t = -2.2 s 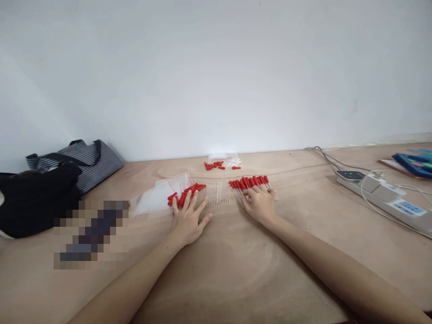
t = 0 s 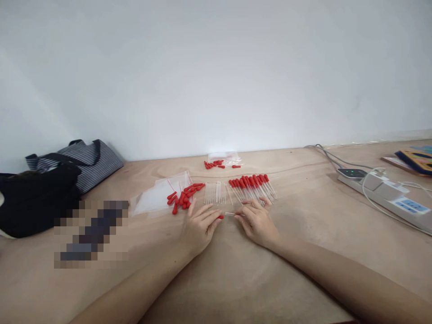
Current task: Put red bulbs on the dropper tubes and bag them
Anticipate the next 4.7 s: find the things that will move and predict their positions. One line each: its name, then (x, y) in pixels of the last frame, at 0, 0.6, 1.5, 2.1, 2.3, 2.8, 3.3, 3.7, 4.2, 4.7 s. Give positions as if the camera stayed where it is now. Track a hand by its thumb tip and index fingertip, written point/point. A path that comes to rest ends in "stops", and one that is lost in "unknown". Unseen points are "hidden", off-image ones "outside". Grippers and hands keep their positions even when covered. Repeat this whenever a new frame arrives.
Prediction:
red rubber bulb: (220, 217) (218, 218) (220, 225) (218, 220) (220, 221) (219, 220) (232, 185) stops
clear dropper tube: (232, 213) (229, 219) (229, 225) (230, 221) (230, 220) (228, 221) (237, 194) (236, 191) (237, 193) (238, 196)
left hand: (219, 219)/(224, 215) (219, 218)/(223, 217) (224, 223)/(225, 226) (225, 226)/(224, 214) (223, 224)/(225, 217) (222, 220)/(223, 220) (205, 208)/(204, 197) (196, 205)/(192, 195) (193, 205)/(187, 198) (187, 198)/(183, 203)
right hand: (239, 214)/(237, 217) (236, 222)/(229, 221) (232, 225)/(228, 227) (232, 220)/(230, 224) (233, 220)/(230, 221) (231, 221)/(228, 222) (241, 197)/(241, 199) (238, 191)/(239, 194) (233, 193)/(234, 194) (232, 213)/(236, 215)

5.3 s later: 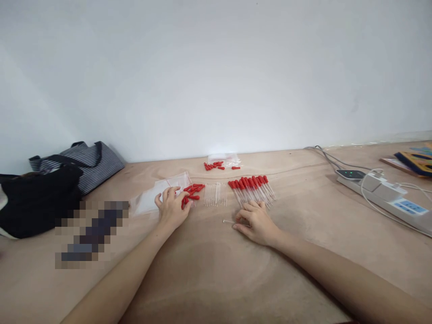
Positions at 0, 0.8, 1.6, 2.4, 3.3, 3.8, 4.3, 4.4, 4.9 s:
red rubber bulb: (185, 202) (213, 227) (217, 220) (220, 217) (219, 225) (215, 222) (214, 218) (213, 218) (231, 189)
clear dropper tube: (230, 221) (237, 211) (234, 215) (228, 216) (227, 225) (227, 221) (225, 218) (225, 218) (235, 198)
left hand: (190, 200)/(188, 196) (223, 230)/(221, 218) (218, 223)/(222, 219) (220, 218)/(224, 218) (223, 223)/(224, 226) (220, 222)/(219, 226) (219, 217)/(218, 221) (218, 217)/(217, 221) (201, 209)/(199, 197)
right hand: (235, 226)/(238, 224) (241, 210)/(242, 214) (236, 217)/(231, 217) (232, 221)/(227, 219) (231, 225)/(226, 228) (233, 220)/(232, 224) (230, 218)/(229, 221) (231, 219)/(228, 219) (236, 200)/(235, 196)

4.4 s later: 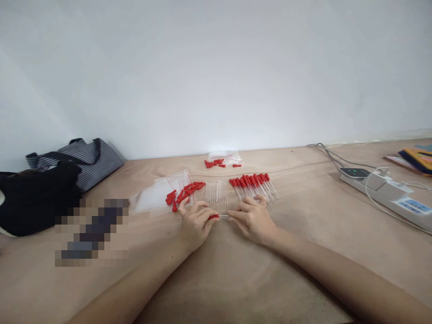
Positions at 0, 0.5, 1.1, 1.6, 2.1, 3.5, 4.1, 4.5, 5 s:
red rubber bulb: (214, 217) (232, 187) hidden hidden (230, 186) stops
clear dropper tube: (226, 216) (235, 196) hidden hidden (237, 198) stops
red rubber bulb: hidden hidden hidden (199, 184) (213, 224) (216, 223) stops
clear dropper tube: hidden hidden hidden (226, 187) (231, 220) (226, 223) stops
left hand: (219, 215)/(218, 219) (202, 207)/(199, 195) (197, 189)/(196, 186) (202, 185)/(200, 185) (213, 226)/(217, 220) (218, 223)/(219, 227) (221, 226)/(222, 230) stops
right hand: (232, 217)/(229, 218) (237, 198)/(235, 194) (227, 192)/(229, 192) (227, 189)/(230, 190) (240, 222)/(245, 225) (235, 224)/(227, 223) (232, 224)/(229, 227) (229, 225)/(227, 230) (228, 223)/(225, 230)

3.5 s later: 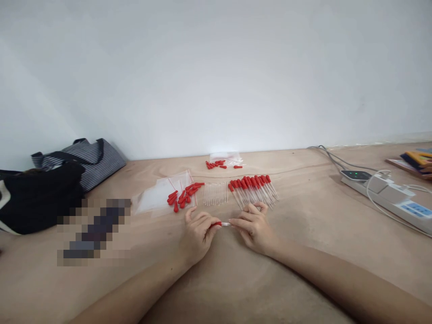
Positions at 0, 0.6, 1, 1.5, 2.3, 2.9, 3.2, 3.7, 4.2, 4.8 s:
red rubber bulb: (217, 224) (219, 227) (220, 229) (219, 226) (231, 186) stops
clear dropper tube: (227, 224) (228, 226) (229, 228) (228, 226) (233, 196) (233, 198) stops
red rubber bulb: hidden hidden hidden hidden hidden (184, 199) (184, 198) (215, 223) (216, 221) (217, 217)
clear dropper tube: hidden hidden hidden hidden hidden hidden (224, 188) (237, 221) (232, 223) (230, 218)
left hand: (219, 224)/(220, 228) (222, 227)/(223, 231) (222, 227)/(223, 233) (223, 225)/(222, 230) (190, 205)/(187, 199) (190, 198)/(185, 200) (188, 197)/(185, 201) (211, 223)/(211, 224) (216, 220)/(219, 223) (216, 219)/(219, 219)
right hand: (236, 225)/(228, 224) (233, 225)/(229, 228) (230, 226)/(228, 231) (229, 224)/(226, 231) (235, 190)/(237, 189) (228, 192)/(230, 192) (228, 191)/(230, 192) (246, 223)/(251, 227) (238, 222)/(241, 224) (236, 220)/(233, 222)

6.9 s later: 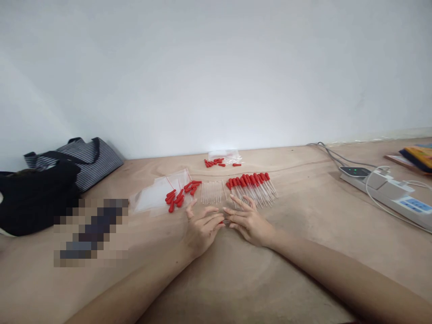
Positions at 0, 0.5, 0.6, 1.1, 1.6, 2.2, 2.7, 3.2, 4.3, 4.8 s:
red rubber bulb: (221, 222) (217, 219) (217, 219) (218, 222) (214, 218) (229, 185) stops
clear dropper tube: (227, 222) (228, 219) (229, 219) (229, 221) (228, 219) (234, 195) stops
left hand: (223, 221)/(227, 222) (221, 219)/(220, 217) (221, 220)/(221, 218) (223, 223)/(225, 223) (218, 219)/(219, 216) (187, 197)/(183, 191) (201, 183)/(201, 183) unknown
right hand: (231, 225)/(225, 223) (231, 223)/(225, 216) (232, 221)/(228, 216) (233, 222)/(231, 224) (234, 220)/(235, 222) (240, 189)/(243, 191) (240, 194)/(241, 197) (228, 190)/(230, 192) (230, 213)/(234, 215) (232, 211)/(236, 214)

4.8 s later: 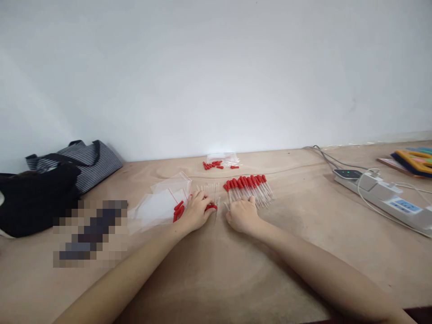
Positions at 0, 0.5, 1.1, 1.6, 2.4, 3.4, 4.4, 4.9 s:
red rubber bulb: (211, 207) (208, 206) (210, 205) (213, 205) (215, 211) (216, 212) (214, 214) (222, 192)
right hand: (230, 213)/(234, 215) (241, 209)/(241, 212) (235, 208)/(228, 207) (236, 209)/(226, 204) (233, 211)/(226, 211) (229, 214)/(228, 214) (227, 214)/(227, 214) (230, 201)/(230, 203)

